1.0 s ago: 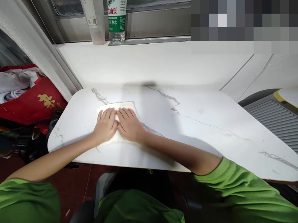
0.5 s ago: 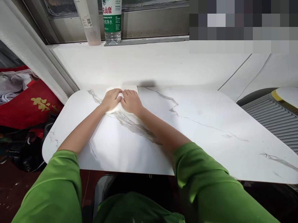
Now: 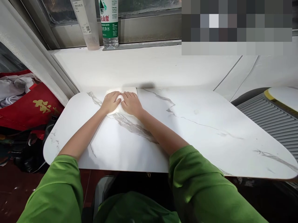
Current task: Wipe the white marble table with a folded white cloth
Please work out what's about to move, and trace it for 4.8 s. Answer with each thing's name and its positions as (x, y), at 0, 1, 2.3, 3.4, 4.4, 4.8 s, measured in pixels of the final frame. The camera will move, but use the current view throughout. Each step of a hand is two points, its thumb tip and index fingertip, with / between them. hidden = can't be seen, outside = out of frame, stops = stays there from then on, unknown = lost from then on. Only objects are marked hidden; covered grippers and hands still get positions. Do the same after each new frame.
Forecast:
folded white cloth: (121, 101) (131, 117) (144, 116) (144, 102) (161, 140) (165, 126)
left hand: (119, 99)/(122, 94) (129, 115)/(133, 109) (142, 115)/(143, 109) (143, 100)/(145, 98) (168, 140)/(164, 127) (169, 125)/(168, 115)
right hand: (123, 100)/(121, 96) (135, 117)/(130, 109) (147, 117)/(141, 109) (147, 101)/(142, 96) (172, 140)/(161, 127) (173, 125)/(164, 116)

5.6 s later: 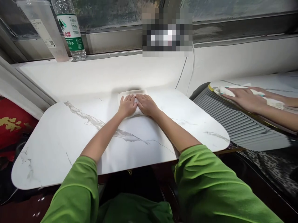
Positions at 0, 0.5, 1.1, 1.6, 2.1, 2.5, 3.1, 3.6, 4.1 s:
folded white cloth: (134, 104) (172, 133) (183, 121) (170, 103) (163, 96) (162, 95) (162, 121) (160, 134) (147, 104)
left hand: (135, 102)/(136, 97) (181, 134)/(173, 121) (191, 120)/(185, 108) (173, 100)/(170, 94) (166, 92)/(164, 87) (166, 92)/(163, 87) (168, 120)/(165, 111) (166, 133)/(162, 121) (150, 101)/(149, 95)
right hand: (138, 102)/(134, 97) (181, 130)/(169, 122) (191, 116)/(179, 108) (176, 99)/(168, 94) (168, 90)/(161, 88) (167, 90)/(161, 86) (169, 119)/(163, 110) (168, 131)/(160, 119) (151, 101)/(147, 95)

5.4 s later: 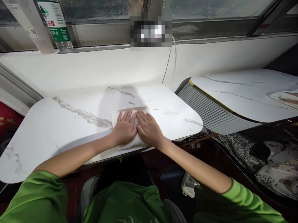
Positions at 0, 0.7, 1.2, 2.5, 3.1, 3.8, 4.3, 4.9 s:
folded white cloth: (133, 126) (123, 112) (118, 94) (111, 130) (102, 98) (101, 129) (95, 130) (87, 99)
left hand: (136, 126)/(135, 114) (122, 107)/(123, 100) (117, 90)/(118, 86) (111, 126)/(114, 116) (100, 92)/(102, 90) (101, 126)/(103, 117) (94, 127)/(96, 118) (86, 97)/(88, 94)
right hand: (138, 124)/(136, 113) (125, 108)/(122, 100) (118, 91)/(117, 86) (114, 127)/(113, 115) (102, 94)/(102, 89) (104, 126)/(103, 116) (97, 129)/(96, 118) (87, 97)/(87, 93)

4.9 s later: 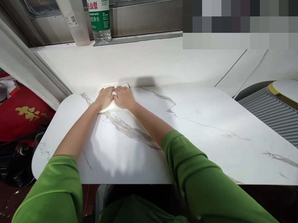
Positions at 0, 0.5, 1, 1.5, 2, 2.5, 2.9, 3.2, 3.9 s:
folded white cloth: (114, 98) (113, 113) (97, 157) (86, 116) (90, 101) (94, 125) (108, 156) (114, 122) (120, 98)
left hand: (113, 95)/(115, 91) (114, 112)/(115, 103) (97, 156)/(101, 138) (85, 114)/(89, 107) (89, 99)/(93, 92) (91, 125)/(95, 114) (107, 154)/(111, 137) (113, 121)/(114, 110) (118, 97)/(120, 89)
right hand: (115, 95)/(114, 91) (115, 112)/(115, 103) (98, 157)/(97, 137) (86, 115)/(88, 105) (90, 98)/(92, 92) (94, 125)/(95, 113) (110, 156)/(108, 137) (117, 119)/(114, 110) (123, 95)/(120, 89)

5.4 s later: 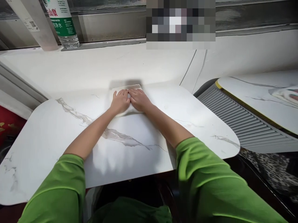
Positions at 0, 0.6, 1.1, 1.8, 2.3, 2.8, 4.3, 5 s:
folded white cloth: (128, 100) (128, 99) (165, 137) (180, 112) (166, 92) (165, 91) (149, 119) (140, 94)
left hand: (127, 98)/(128, 91) (129, 97)/(129, 91) (172, 136)/(165, 120) (183, 110)/(180, 100) (169, 88)/(167, 83) (168, 87)/(166, 81) (152, 113)/(149, 105) (140, 88)/(141, 85)
right hand: (131, 97)/(126, 91) (132, 96)/(128, 91) (173, 134)/(163, 120) (187, 110)/(175, 101) (171, 89)/(164, 83) (170, 87)/(163, 81) (155, 114)/(147, 105) (144, 87)/(139, 86)

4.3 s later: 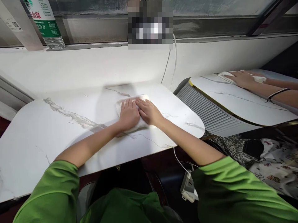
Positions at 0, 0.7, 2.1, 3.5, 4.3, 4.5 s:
folded white cloth: (135, 114) (127, 93) (112, 121) (100, 135) (84, 107) (84, 102)
left hand: (136, 109)/(134, 102) (126, 87)/(127, 84) (110, 118)/(112, 108) (97, 134)/(100, 122) (82, 103)/(85, 97) (81, 97)/(84, 92)
right hand: (139, 109)/(132, 102) (129, 86)/(125, 86) (115, 117)/(112, 108) (102, 134)/(100, 121) (84, 105)/(84, 97) (84, 98)/(83, 92)

